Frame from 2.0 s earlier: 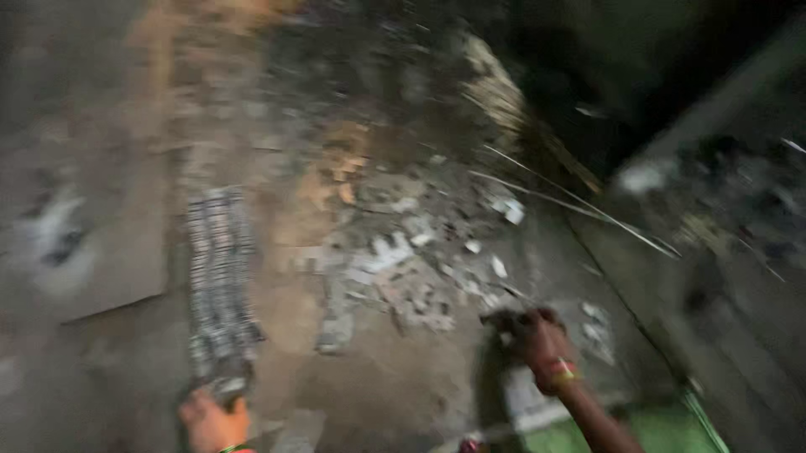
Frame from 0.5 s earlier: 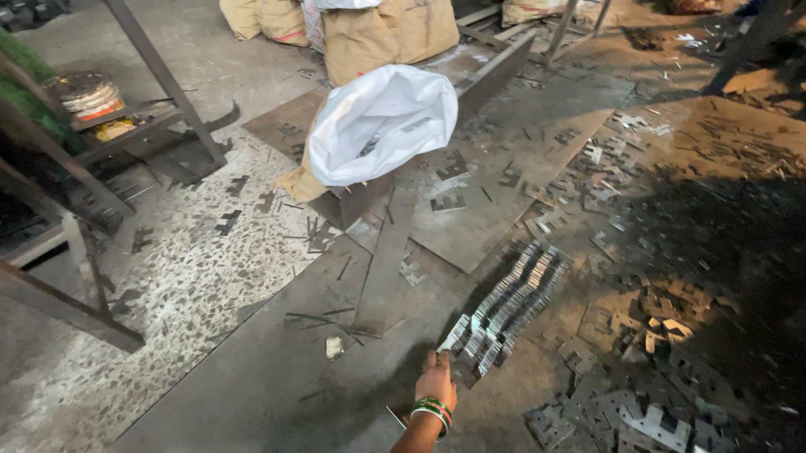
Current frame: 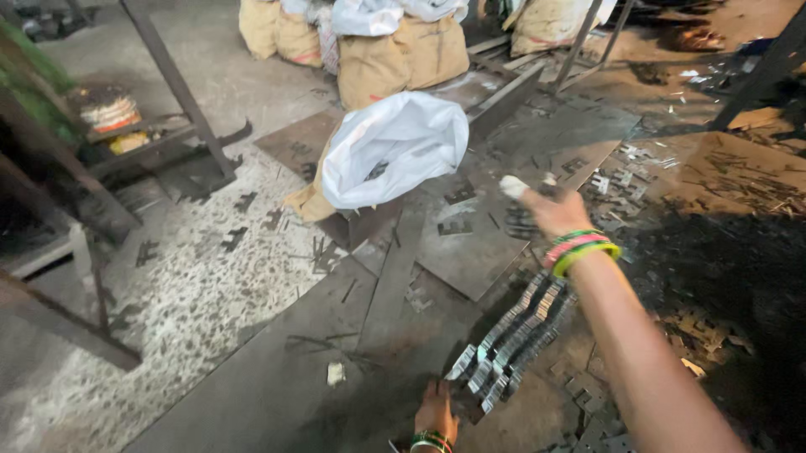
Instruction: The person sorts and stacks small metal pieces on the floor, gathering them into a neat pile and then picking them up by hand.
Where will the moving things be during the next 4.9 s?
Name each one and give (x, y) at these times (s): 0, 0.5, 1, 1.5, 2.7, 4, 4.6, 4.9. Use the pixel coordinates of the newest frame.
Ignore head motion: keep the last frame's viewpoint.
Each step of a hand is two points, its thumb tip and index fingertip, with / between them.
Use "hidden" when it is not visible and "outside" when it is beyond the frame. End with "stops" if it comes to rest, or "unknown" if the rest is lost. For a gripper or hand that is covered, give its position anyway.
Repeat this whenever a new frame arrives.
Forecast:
left hand: (456, 418)/(443, 379) (453, 427)/(440, 396) outside/(526, 423) outside/(596, 435) outside outside outside outside
right hand: (518, 196)/(539, 201) outside outside outside outside outside outside outside

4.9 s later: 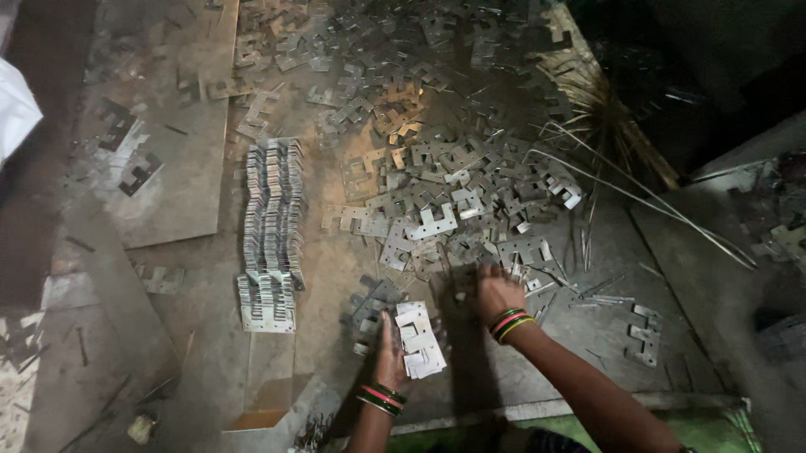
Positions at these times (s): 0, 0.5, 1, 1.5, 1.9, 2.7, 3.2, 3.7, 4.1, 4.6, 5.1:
left hand: (380, 317)/(408, 313) (416, 332)/(405, 303) (397, 314)/(408, 308) (370, 322)/(409, 312) (381, 311)/(418, 308) (421, 337)/(415, 313) (418, 339)/(407, 315) (405, 325)/(419, 321) (396, 331)/(413, 324) (400, 331)/(418, 333) (387, 325)/(424, 322)
right hand: (466, 296)/(486, 274) (489, 298)/(483, 291) (461, 311)/(458, 303) (492, 258)/(495, 247) (481, 300)/(471, 283) (478, 263)/(480, 252) (490, 273)/(483, 270) (465, 309)/(457, 294) (467, 289)/(480, 267) (486, 284)/(488, 283) (507, 340)/(492, 313)

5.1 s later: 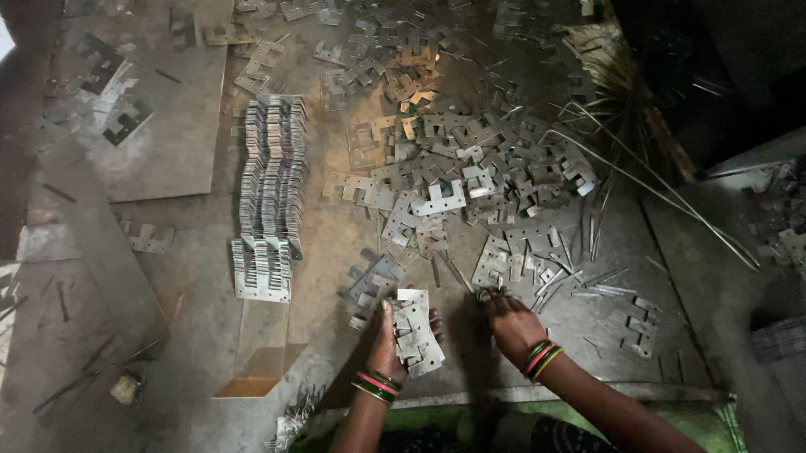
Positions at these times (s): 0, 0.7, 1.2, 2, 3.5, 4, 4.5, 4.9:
hand-sized stack of E-shaped metal plates: (416, 332) (422, 341) (427, 338) (422, 340) (426, 338) (415, 332) (404, 337) (391, 342)
left hand: (383, 303)/(420, 302) (397, 310)/(410, 309) (404, 308)/(431, 311) (389, 306)/(421, 307) (426, 325)/(427, 314) (412, 308)/(406, 295) (368, 314)/(405, 306) (347, 321)/(388, 315)
right hand: (502, 324)/(489, 296) (541, 263)/(522, 238) (516, 298)/(509, 294) (502, 295)/(482, 287) (471, 320)/(465, 300) (485, 317)/(477, 290) (511, 288)/(509, 279) (438, 314)/(438, 280)

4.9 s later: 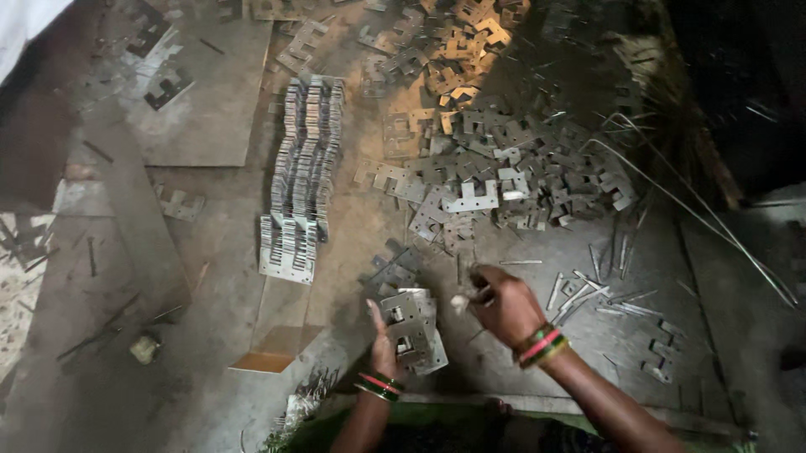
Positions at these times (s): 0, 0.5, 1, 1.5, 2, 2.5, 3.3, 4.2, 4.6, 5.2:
hand-sized stack of E-shaped metal plates: (413, 331) (345, 348) (350, 340) (350, 342) (355, 344) (347, 348) (434, 324) (423, 316) (415, 326) (410, 326)
shiny E-shaped metal plate: (472, 196) (472, 196) (472, 196) (472, 196) (472, 196) (472, 196) (472, 196) (466, 269) hidden hidden
dark E-shaped metal plate: (392, 266) (392, 266) (392, 266) (392, 266) (392, 266) (376, 282) hidden hidden hidden hidden
left hand: (372, 305)/(412, 305) (291, 330)/(340, 316) (307, 335)/(343, 324) (309, 329)/(355, 321) (311, 326)/(346, 321) (300, 332)/(341, 313) (405, 298)/(424, 300) (413, 305)/(421, 304) (403, 309)/(406, 303) (381, 301)/(403, 298)
right hand: (467, 308)/(470, 275) (403, 313)/(382, 297) (387, 305)/(379, 277) (410, 283)/(394, 255) (400, 303)/(381, 298) (396, 304)/(379, 283) (514, 286)/(492, 277) (487, 286)/(477, 267) (449, 227)/(438, 209) (471, 240)/(450, 229)

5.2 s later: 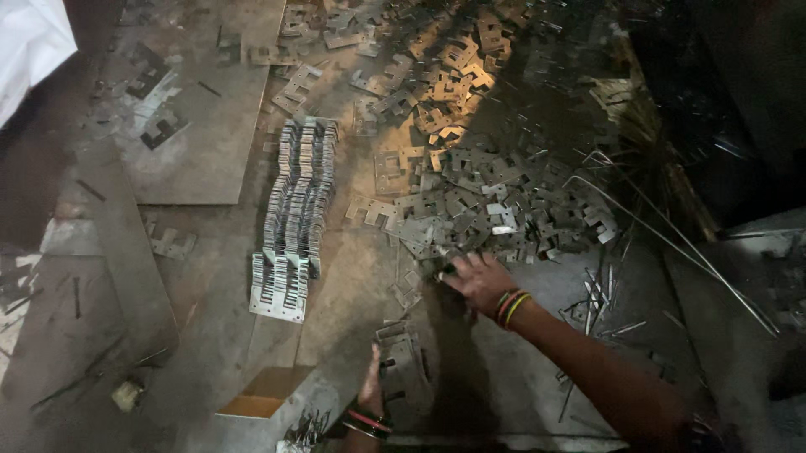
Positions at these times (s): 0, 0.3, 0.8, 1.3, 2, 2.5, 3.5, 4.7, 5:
hand-sized stack of E-shaped metal plates: (403, 371) (399, 366) (407, 369) (401, 364) (395, 366) (391, 365) (396, 367) (440, 353) (454, 342)
left hand: (373, 344)/(396, 341) (362, 345)/(374, 338) (389, 356)/(404, 351) (382, 348)/(394, 341) (362, 344)/(390, 340) (365, 348)/(384, 341) (370, 348)/(399, 345) (438, 342)/(431, 326) (416, 317)/(429, 308)
right hand: (464, 284)/(443, 273) (467, 285)/(469, 277) (454, 292)/(446, 277) (473, 324)/(487, 295) (449, 317)/(436, 301) (474, 317)/(459, 293) (500, 332)/(482, 329) (463, 370)/(467, 326) (460, 368)/(481, 315)

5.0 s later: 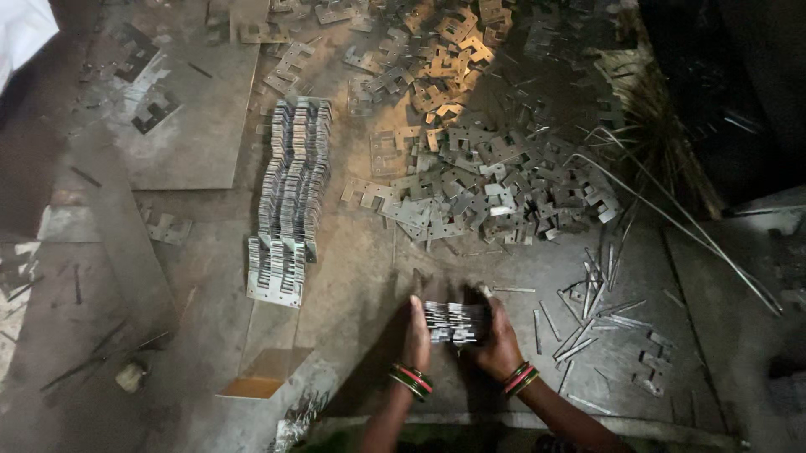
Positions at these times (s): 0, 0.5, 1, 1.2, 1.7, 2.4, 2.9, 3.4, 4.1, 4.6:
hand-sized stack of E-shaped metal plates: (451, 322) (461, 317) (458, 326) (406, 324) (267, 333) (277, 276) stops
light grey E-shaped metal plate: hidden hidden hidden hidden (374, 199) (374, 199) (374, 199) (382, 209) (385, 299) (399, 315)
left hand: (412, 299)/(426, 289) (458, 313)/(435, 277) (442, 337)/(447, 309) (414, 347)/(396, 306) (257, 359)/(266, 314) (279, 303)/(280, 231) (382, 238)/(379, 219) (370, 210)/(368, 191) (384, 303)/(364, 308) (390, 319)/(396, 294)
right hand: (457, 348)/(477, 296) (470, 343)/(492, 291) (495, 345)/(521, 286) (496, 346)/(522, 287) (498, 344)/(508, 292) (501, 345)/(517, 293) (504, 285)/(513, 252) (433, 195)/(426, 170) (452, 247)/(436, 226) (450, 280)/(442, 250)

